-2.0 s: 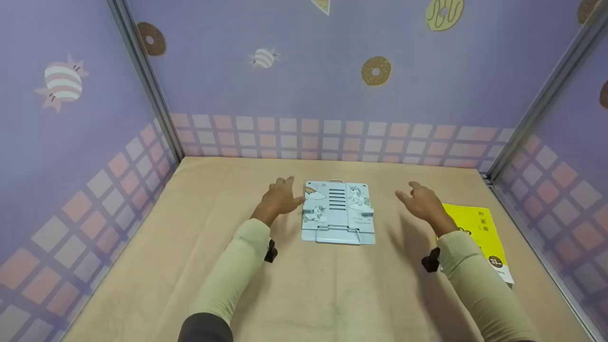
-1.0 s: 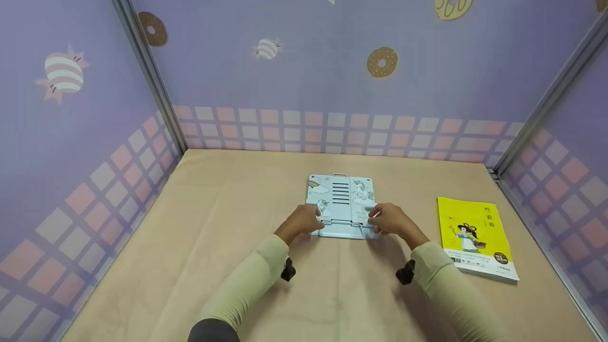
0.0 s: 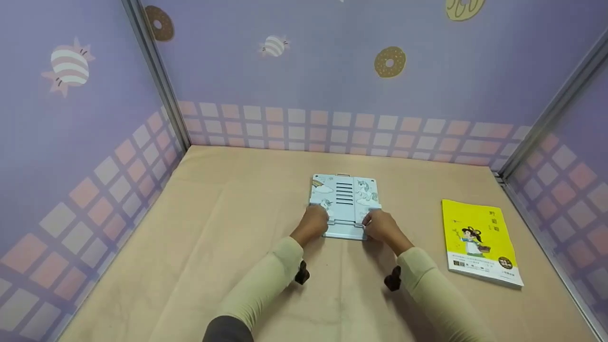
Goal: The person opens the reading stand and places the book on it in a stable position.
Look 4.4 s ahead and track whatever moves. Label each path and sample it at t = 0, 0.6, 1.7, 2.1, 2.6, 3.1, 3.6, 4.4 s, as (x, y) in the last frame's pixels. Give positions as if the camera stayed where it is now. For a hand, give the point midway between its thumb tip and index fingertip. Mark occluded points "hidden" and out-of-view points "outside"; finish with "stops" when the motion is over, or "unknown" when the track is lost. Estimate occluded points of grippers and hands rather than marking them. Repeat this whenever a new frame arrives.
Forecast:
left hand: (321, 218) (322, 219) (318, 199) (311, 192) (311, 191) (311, 189) (308, 184) (308, 182)
right hand: (362, 226) (361, 225) (373, 205) (377, 198) (371, 204) (372, 201) (379, 195) (382, 195)

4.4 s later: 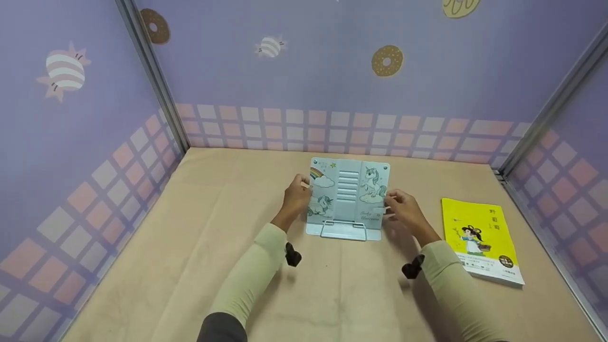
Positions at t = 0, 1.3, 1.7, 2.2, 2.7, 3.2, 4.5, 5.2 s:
light blue reading stand: (347, 199) (346, 203) (345, 204) (337, 203) stops
left hand: (307, 183) (327, 153) (333, 149) (341, 149) (340, 149) (339, 149) (340, 150) (347, 151)
right hand: (381, 195) (363, 216) (353, 222) (339, 221) (384, 215) (389, 225) (363, 210) (353, 215)

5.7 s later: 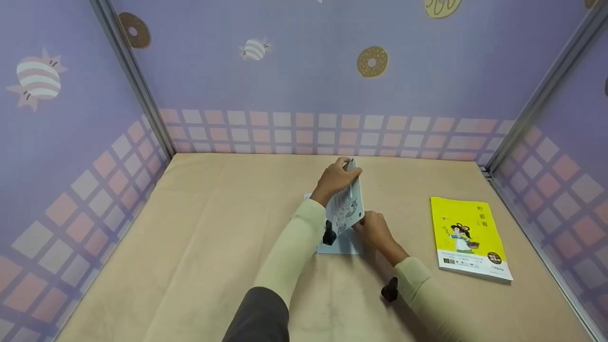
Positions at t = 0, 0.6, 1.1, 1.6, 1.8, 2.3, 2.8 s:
left hand: (350, 159) (347, 159) (345, 162) (342, 164) (335, 163) (316, 168) (306, 178)
right hand: (346, 217) (339, 225) (337, 224) (341, 223) (349, 223) (369, 216) (379, 197)

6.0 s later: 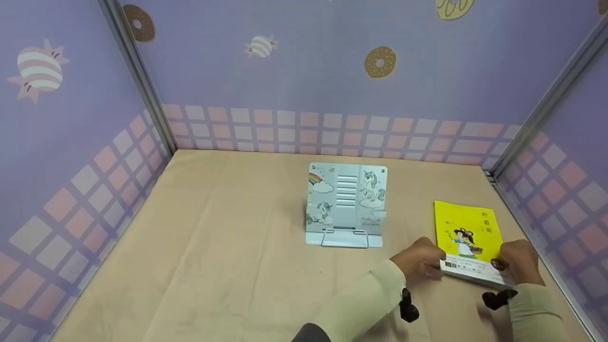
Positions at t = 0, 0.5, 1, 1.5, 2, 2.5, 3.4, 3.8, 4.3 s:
yellow book: (470, 241) (466, 239) (457, 211) (438, 192) (411, 174) (377, 164) (355, 165) (351, 171) (347, 186)

